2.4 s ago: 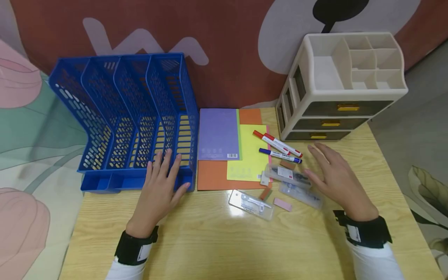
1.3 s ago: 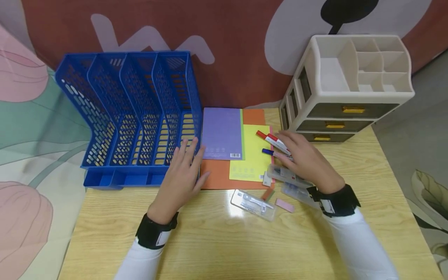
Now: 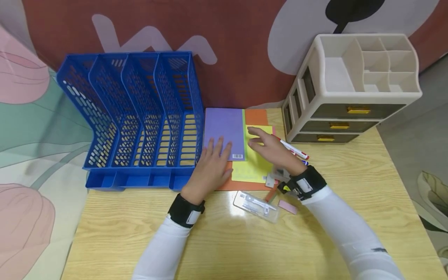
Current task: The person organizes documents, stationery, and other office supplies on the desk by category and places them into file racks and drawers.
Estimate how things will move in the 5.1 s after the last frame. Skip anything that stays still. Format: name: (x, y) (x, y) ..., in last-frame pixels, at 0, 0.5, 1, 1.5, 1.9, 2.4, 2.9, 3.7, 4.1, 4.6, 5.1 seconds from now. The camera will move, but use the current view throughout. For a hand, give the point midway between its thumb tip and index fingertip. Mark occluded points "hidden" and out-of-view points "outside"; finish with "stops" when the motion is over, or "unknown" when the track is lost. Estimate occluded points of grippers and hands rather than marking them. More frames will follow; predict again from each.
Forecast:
purple notebook with green spine: (225, 134) (225, 134) (225, 134) (225, 134) (224, 127) (234, 132) (237, 129) (238, 140) (238, 146) (234, 154) (231, 156)
left hand: (233, 156) (230, 157) (231, 151) (231, 152) (230, 146) (216, 144) (214, 146) (204, 139) (217, 134) (225, 142) (223, 151)
right hand: (250, 135) (248, 137) (250, 137) (254, 135) (253, 137) (245, 137) (254, 131) (266, 128) (265, 129) (259, 135) (259, 140)

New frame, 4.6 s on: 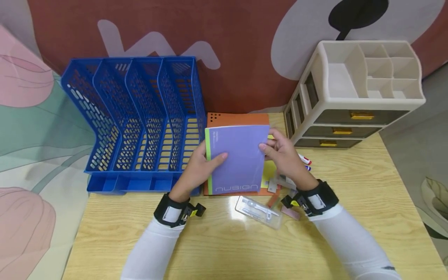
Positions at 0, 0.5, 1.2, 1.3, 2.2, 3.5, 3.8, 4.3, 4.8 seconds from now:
purple notebook with green spine: (237, 159) (234, 160) (197, 140) (188, 136) (154, 121) (177, 107) (181, 106) (187, 110) (191, 116)
left hand: (228, 146) (225, 155) (188, 144) (179, 142) (146, 125) (171, 105) (177, 103) (184, 106) (193, 112)
right hand: (261, 139) (262, 144) (282, 147) (284, 148) (286, 158) (304, 164) stops

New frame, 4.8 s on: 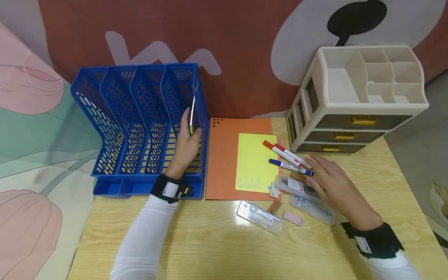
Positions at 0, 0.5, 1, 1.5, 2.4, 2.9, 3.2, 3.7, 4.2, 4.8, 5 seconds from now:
yellow notebook with pink spine: (256, 163) (256, 163) (256, 163) (256, 163) (256, 163) (256, 162) (255, 160) (255, 158) (254, 154) (252, 153) (251, 152)
left hand: (195, 117) (196, 120) (194, 131) (222, 149) (241, 159) (242, 159) (240, 158) (242, 156) (244, 154) unknown
right hand: (308, 171) (307, 170) (294, 167) (282, 170) (278, 171) (281, 160) (282, 158) (281, 152) (277, 149) (270, 146) (268, 146)

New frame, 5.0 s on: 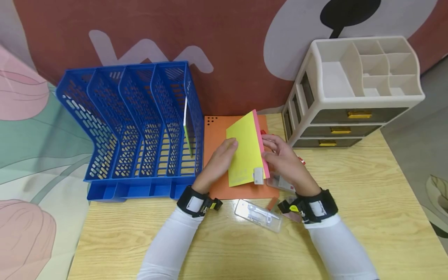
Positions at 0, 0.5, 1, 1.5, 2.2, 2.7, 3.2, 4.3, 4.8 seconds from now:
yellow notebook with pink spine: (246, 150) (250, 147) (238, 137) (233, 145) (221, 146) (211, 140) (190, 143) (123, 144) (131, 134)
left hand: (237, 139) (238, 136) (231, 131) (226, 132) (210, 135) (205, 142) (182, 143) (112, 146) (120, 133)
right hand: (264, 144) (260, 142) (248, 153) (235, 170) (273, 167) (297, 162) (301, 162) (297, 161) (297, 163)

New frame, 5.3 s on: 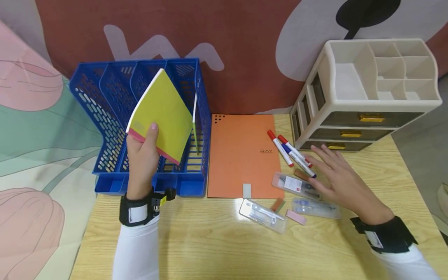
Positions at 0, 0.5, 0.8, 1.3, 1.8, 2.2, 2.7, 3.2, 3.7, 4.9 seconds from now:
yellow notebook with pink spine: (162, 117) (177, 113) (181, 112) (186, 106) (190, 110) (192, 113) (190, 115) (191, 120) stops
left hand: (154, 117) (178, 116) (182, 113) (188, 104) (191, 105) (191, 109) (189, 111) (181, 119) (198, 137) (233, 160)
right hand: (309, 169) (312, 170) (311, 170) (311, 172) (309, 173) (307, 173) (296, 172) (284, 166) (268, 166) (267, 175)

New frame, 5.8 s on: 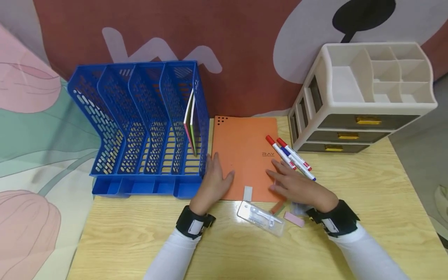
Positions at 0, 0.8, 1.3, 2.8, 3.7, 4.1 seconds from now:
orange folder: (246, 158) (246, 157) (247, 156) (247, 139) (251, 138) (244, 143)
left hand: (227, 162) (225, 159) (219, 155) (224, 150) (221, 153) (217, 148)
right hand: (271, 180) (272, 179) (273, 170) (282, 148) stops

